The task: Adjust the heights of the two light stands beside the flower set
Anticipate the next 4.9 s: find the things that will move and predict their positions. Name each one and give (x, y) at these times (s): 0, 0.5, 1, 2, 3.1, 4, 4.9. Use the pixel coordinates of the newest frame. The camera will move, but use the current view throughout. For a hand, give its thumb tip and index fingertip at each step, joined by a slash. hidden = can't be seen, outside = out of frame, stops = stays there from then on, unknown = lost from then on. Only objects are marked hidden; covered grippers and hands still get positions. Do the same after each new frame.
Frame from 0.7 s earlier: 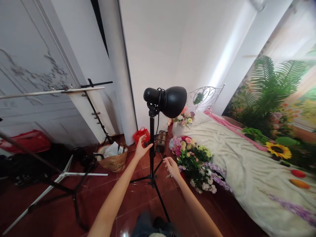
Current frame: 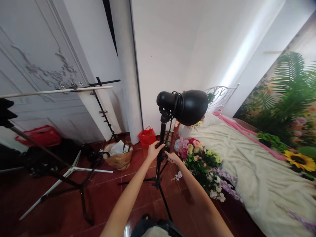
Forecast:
light stand with black dome lamp: (163, 130) (162, 130) (164, 130) (163, 130) (163, 130) (163, 130) (168, 108)
left hand: (164, 145)/(163, 145) (163, 145)/(162, 144) (163, 145)/(163, 144) (164, 144)/(163, 143) (164, 145)/(163, 144) (154, 149)/(156, 147) (163, 157)/(162, 153)
right hand: (164, 151)/(169, 159) (166, 155)/(167, 157) (164, 152)/(166, 157) (167, 155)/(165, 152) (167, 159)/(163, 155) (163, 160)/(164, 150) (158, 131)/(160, 132)

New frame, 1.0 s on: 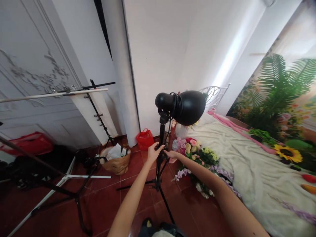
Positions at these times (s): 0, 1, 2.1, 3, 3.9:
light stand with black dome lamp: (162, 132) (161, 131) (161, 131) (162, 132) (165, 109)
left hand: (163, 146)/(162, 145) (163, 146)/(162, 145) (164, 146)/(163, 145) (154, 151)/(156, 149) (163, 158)/(161, 154)
right hand: (163, 154)/(165, 159) (166, 156)/(165, 153) (167, 160)/(162, 157) (163, 162)/(164, 152) (158, 132)/(160, 133)

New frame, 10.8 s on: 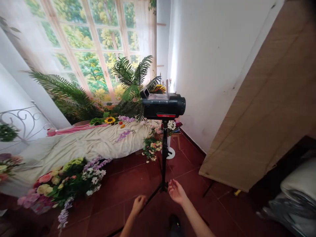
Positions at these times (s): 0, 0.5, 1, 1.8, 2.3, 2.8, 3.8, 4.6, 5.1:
light stand with black ZHEYU studio light: (165, 130) (164, 128) (165, 128) (167, 127) (165, 127) (164, 120) (165, 113) (162, 112) (161, 113)
left hand: (148, 196)/(146, 198) (171, 143)/(169, 143) (170, 140)/(169, 145) unknown
right hand: (173, 180)/(170, 182) (171, 148)/(174, 154) (170, 150)/(174, 154) (175, 152)/(175, 151) (163, 143)/(166, 135) (162, 134)/(164, 132) (163, 126)/(165, 123) (174, 151)/(175, 152) (172, 155)/(174, 158)

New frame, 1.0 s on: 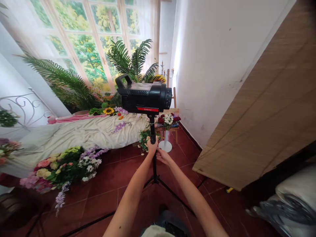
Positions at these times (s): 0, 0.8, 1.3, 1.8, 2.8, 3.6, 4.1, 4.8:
light stand with black ZHEYU studio light: (152, 124) (153, 123) (152, 123) (152, 115) (152, 107) stops
right hand: (156, 147)/(160, 152) (160, 151)/(160, 149) (147, 141)/(152, 132) (147, 131)/(149, 128) (147, 122)/(149, 119) (159, 149)/(161, 150) (158, 152)/(159, 156) (160, 148)/(159, 152)

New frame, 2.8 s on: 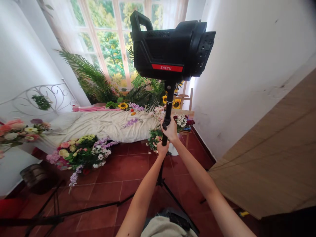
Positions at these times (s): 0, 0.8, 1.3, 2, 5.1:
left hand: (168, 142)/(167, 146) (168, 141)/(167, 146) (169, 141)/(167, 146) (169, 141)/(167, 146) outside
right hand: (161, 122)/(165, 118) (170, 152)/(172, 154) (168, 155)/(169, 159) (170, 150)/(170, 155) outside

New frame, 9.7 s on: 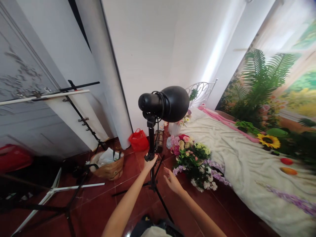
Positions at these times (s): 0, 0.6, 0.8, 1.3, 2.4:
right hand: (166, 177)/(164, 168) (160, 159)/(159, 158) (159, 156)/(160, 159) stops

